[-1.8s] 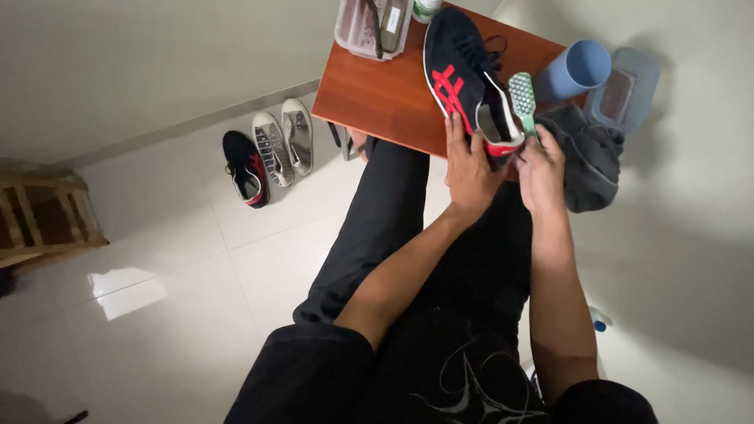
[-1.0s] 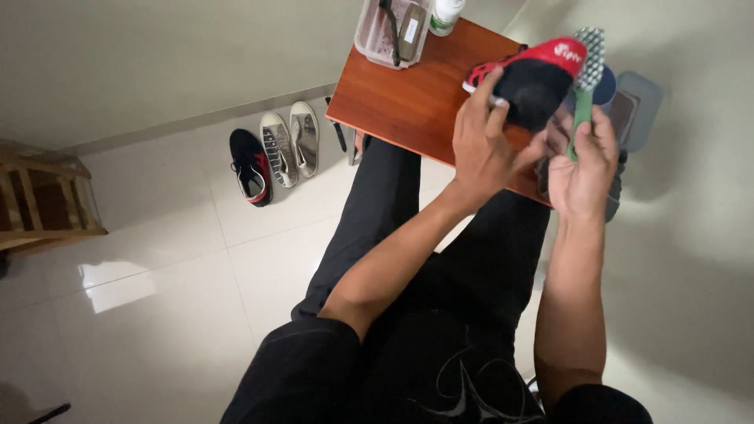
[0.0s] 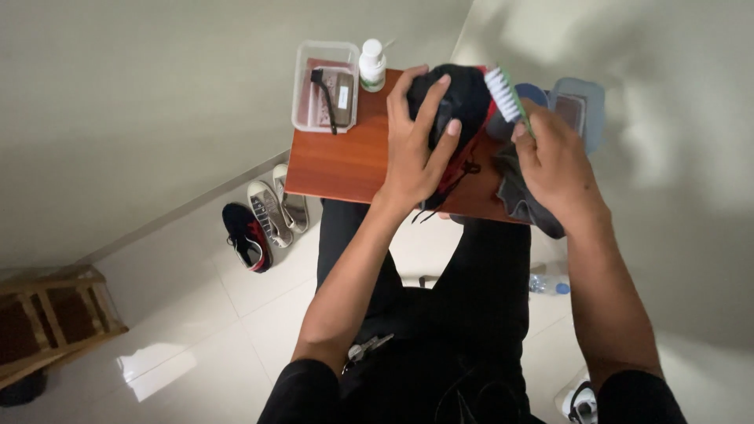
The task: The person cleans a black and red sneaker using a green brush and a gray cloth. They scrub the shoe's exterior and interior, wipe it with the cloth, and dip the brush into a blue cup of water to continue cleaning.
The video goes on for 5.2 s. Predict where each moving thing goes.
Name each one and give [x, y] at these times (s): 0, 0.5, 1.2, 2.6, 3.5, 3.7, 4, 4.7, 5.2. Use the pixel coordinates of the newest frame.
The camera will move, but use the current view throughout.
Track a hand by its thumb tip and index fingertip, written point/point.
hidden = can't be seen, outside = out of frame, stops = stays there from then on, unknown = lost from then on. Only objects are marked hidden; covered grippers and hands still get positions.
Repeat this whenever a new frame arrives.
black and red sneaker: [457, 120] [472, 127] [478, 122] [462, 117] [471, 141] [472, 149] [466, 164] [451, 177] [448, 168]
green brush: [512, 108] [513, 118] [535, 96] [531, 80] [519, 126] [514, 138] [514, 128] [486, 149] [502, 163]
left hand: [454, 121]/[448, 82] [464, 128]/[466, 91] [495, 173]/[478, 85] [491, 139]/[461, 77] [493, 178]/[476, 109] [483, 190]/[469, 122] [469, 201]/[461, 128] [433, 192]/[448, 137] [442, 191]/[449, 130]
right hand: [522, 126]/[514, 113] [521, 102]/[557, 104] [573, 58]/[590, 79] [559, 55]/[595, 71] [541, 77]/[553, 98] [530, 82]/[541, 111] [520, 83]/[543, 115] [487, 117]/[500, 134] [511, 122]/[528, 143]

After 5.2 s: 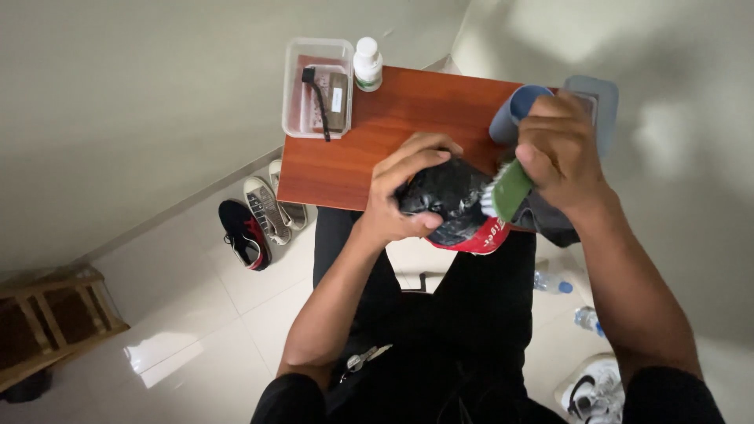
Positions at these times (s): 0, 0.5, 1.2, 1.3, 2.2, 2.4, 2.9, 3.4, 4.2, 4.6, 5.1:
black and red sneaker: [451, 203] [456, 205] [450, 221] [451, 221] [424, 237] [417, 238] [412, 239] [424, 235] [439, 235] [451, 226] [458, 228]
green brush: [510, 188] [492, 238] [496, 206] [498, 184] [462, 221] [458, 226] [445, 221] [464, 204] [487, 217] [508, 219] [512, 204]
left hand: [444, 231]/[452, 158] [453, 235]/[456, 164] [443, 255]/[457, 181] [440, 253]/[458, 176] [389, 271]/[425, 195] [375, 268]/[417, 193] [368, 270]/[405, 195] [390, 268]/[426, 192] [414, 264]/[446, 189] [436, 254]/[457, 178] [443, 253]/[462, 181]
right hand: [521, 147]/[539, 165] [504, 197]/[530, 192] [503, 158]/[523, 172] [511, 145]/[525, 161] [468, 180]/[475, 205] [469, 190]/[472, 214] [458, 195]/[465, 216] [479, 178]/[479, 206] [499, 183]/[508, 207] [526, 184]/[546, 201] [539, 161]/[550, 189]

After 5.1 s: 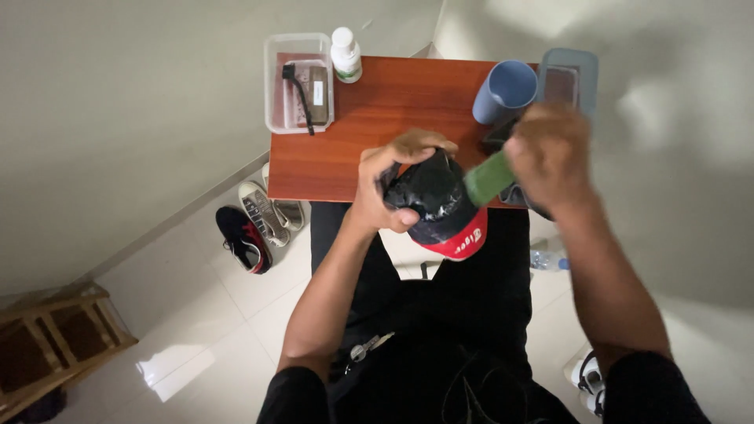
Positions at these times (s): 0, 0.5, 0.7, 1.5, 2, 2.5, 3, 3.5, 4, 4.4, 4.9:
black and red sneaker: [435, 203] [400, 227] [393, 226] [406, 233] [404, 231] [399, 222] [404, 229] [399, 219] [360, 162] [400, 136] [399, 134]
green brush: [491, 178] [438, 212] [441, 198] [442, 226] [438, 213] [437, 207] [437, 206] [437, 186] [462, 185] [457, 182] [528, 156]
left hand: [421, 228]/[436, 157] [376, 257]/[403, 183] [355, 257]/[384, 184] [375, 269]/[405, 192] [374, 266]/[402, 193] [371, 254]/[394, 181] [376, 252]/[400, 203] [370, 248]/[385, 192] [373, 212]/[298, 190] [401, 203]/[361, 194] [478, 174]/[460, 143]
right hand: [512, 133]/[527, 160] [455, 169]/[462, 206] [462, 177]/[463, 208] [457, 186]/[467, 224] [452, 179]/[457, 212] [454, 177]/[456, 203] [448, 182]/[457, 205] [449, 167]/[461, 189] [479, 176]/[471, 202] [478, 174]/[467, 210] [529, 189]/[530, 174]

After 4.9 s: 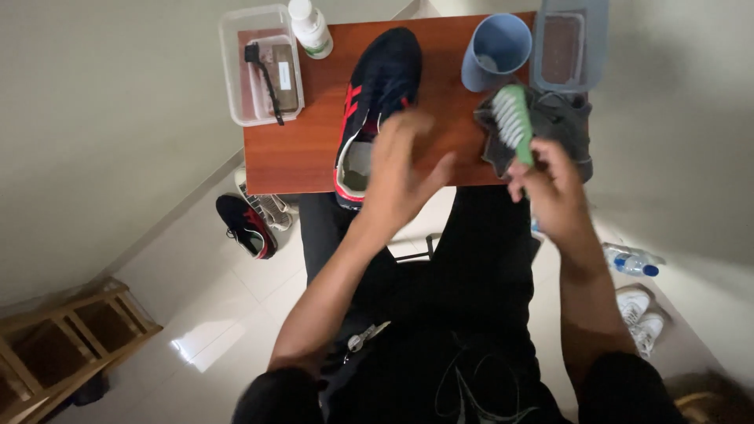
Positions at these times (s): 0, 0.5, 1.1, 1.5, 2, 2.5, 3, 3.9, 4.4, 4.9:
green brush: [517, 130] [575, 114] [516, 99] [510, 89] [502, 76] [488, 79] [486, 92] stops
blue cup: [496, 52] [501, 66] [520, 93] [516, 91] [484, 71] [472, 73] stops
gray cloth: [548, 130] [548, 130] [548, 130] [548, 130] [548, 130] [548, 130] [535, 136] [337, 206] [339, 196] [344, 190]
left hand: [456, 159]/[434, 125] [502, 98]/[497, 30] [522, 104]/[522, 68] [507, 115]/[513, 64] [500, 102]/[463, 49] [472, 161]/[458, 133] [504, 156]/[527, 122] [348, 201]/[330, 191] [385, 206]/[318, 181] [395, 198]/[319, 178]
right hand: [518, 168]/[520, 150] [581, 150]/[574, 129] [536, 107]/[539, 105] [526, 130]/[522, 121] [532, 92]/[529, 88] [501, 77]/[507, 74] [540, 169]/[556, 147] [388, 197]/[398, 188] [390, 186]/[389, 176] [363, 172]/[366, 154]

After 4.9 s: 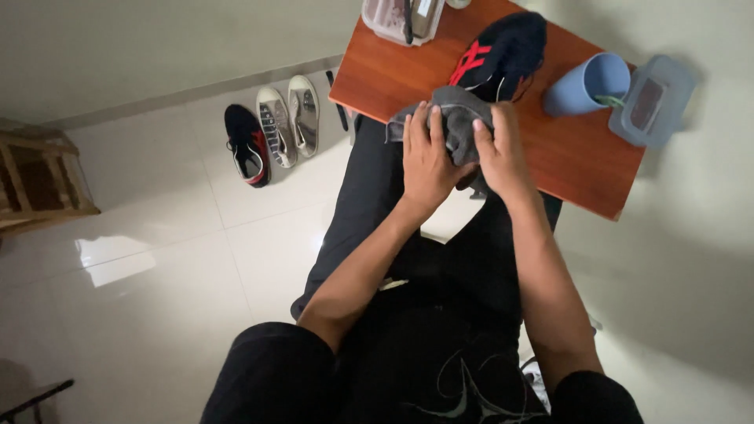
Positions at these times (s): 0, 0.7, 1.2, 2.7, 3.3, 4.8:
gray cloth: [457, 127] [454, 137] [455, 129] [460, 134] [441, 150] [461, 134]
left hand: [476, 162]/[438, 106] [488, 172]/[437, 111] [440, 118]/[409, 92] [443, 151]/[453, 127] [421, 161]/[416, 147] [446, 167]/[444, 108]
right hand: [475, 120]/[482, 106] [478, 131]/[478, 132] [470, 105]/[493, 84] [499, 148]/[504, 127] [460, 139]/[442, 139] [458, 158]/[481, 140]

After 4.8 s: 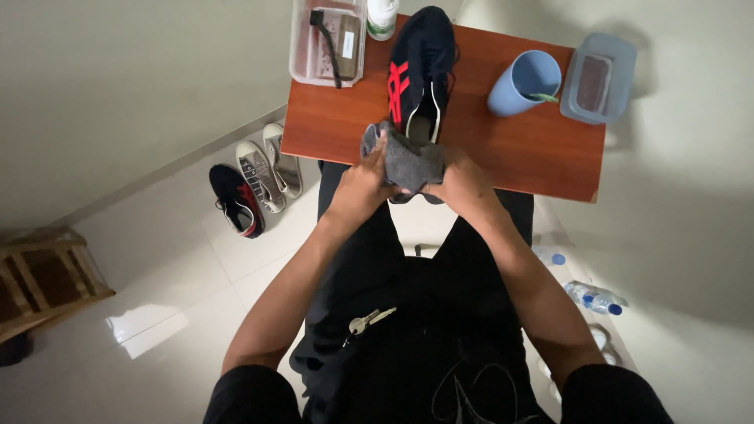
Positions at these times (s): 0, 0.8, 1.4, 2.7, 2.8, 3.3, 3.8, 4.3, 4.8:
left hand: [404, 194]/[388, 139] [404, 182]/[393, 148] [412, 187]/[394, 152] [412, 176]/[391, 145] [415, 174]/[390, 145] [424, 180]/[391, 145] [403, 186]/[389, 137] [412, 178]/[398, 139] [409, 203]/[393, 155]
right hand: [412, 184]/[431, 161] [413, 179]/[434, 165] [410, 186]/[428, 161] [450, 179]/[450, 157] [438, 183]/[434, 164] [437, 183]/[434, 166] [419, 179]/[433, 166] [408, 176]/[428, 160] [432, 192]/[433, 172]

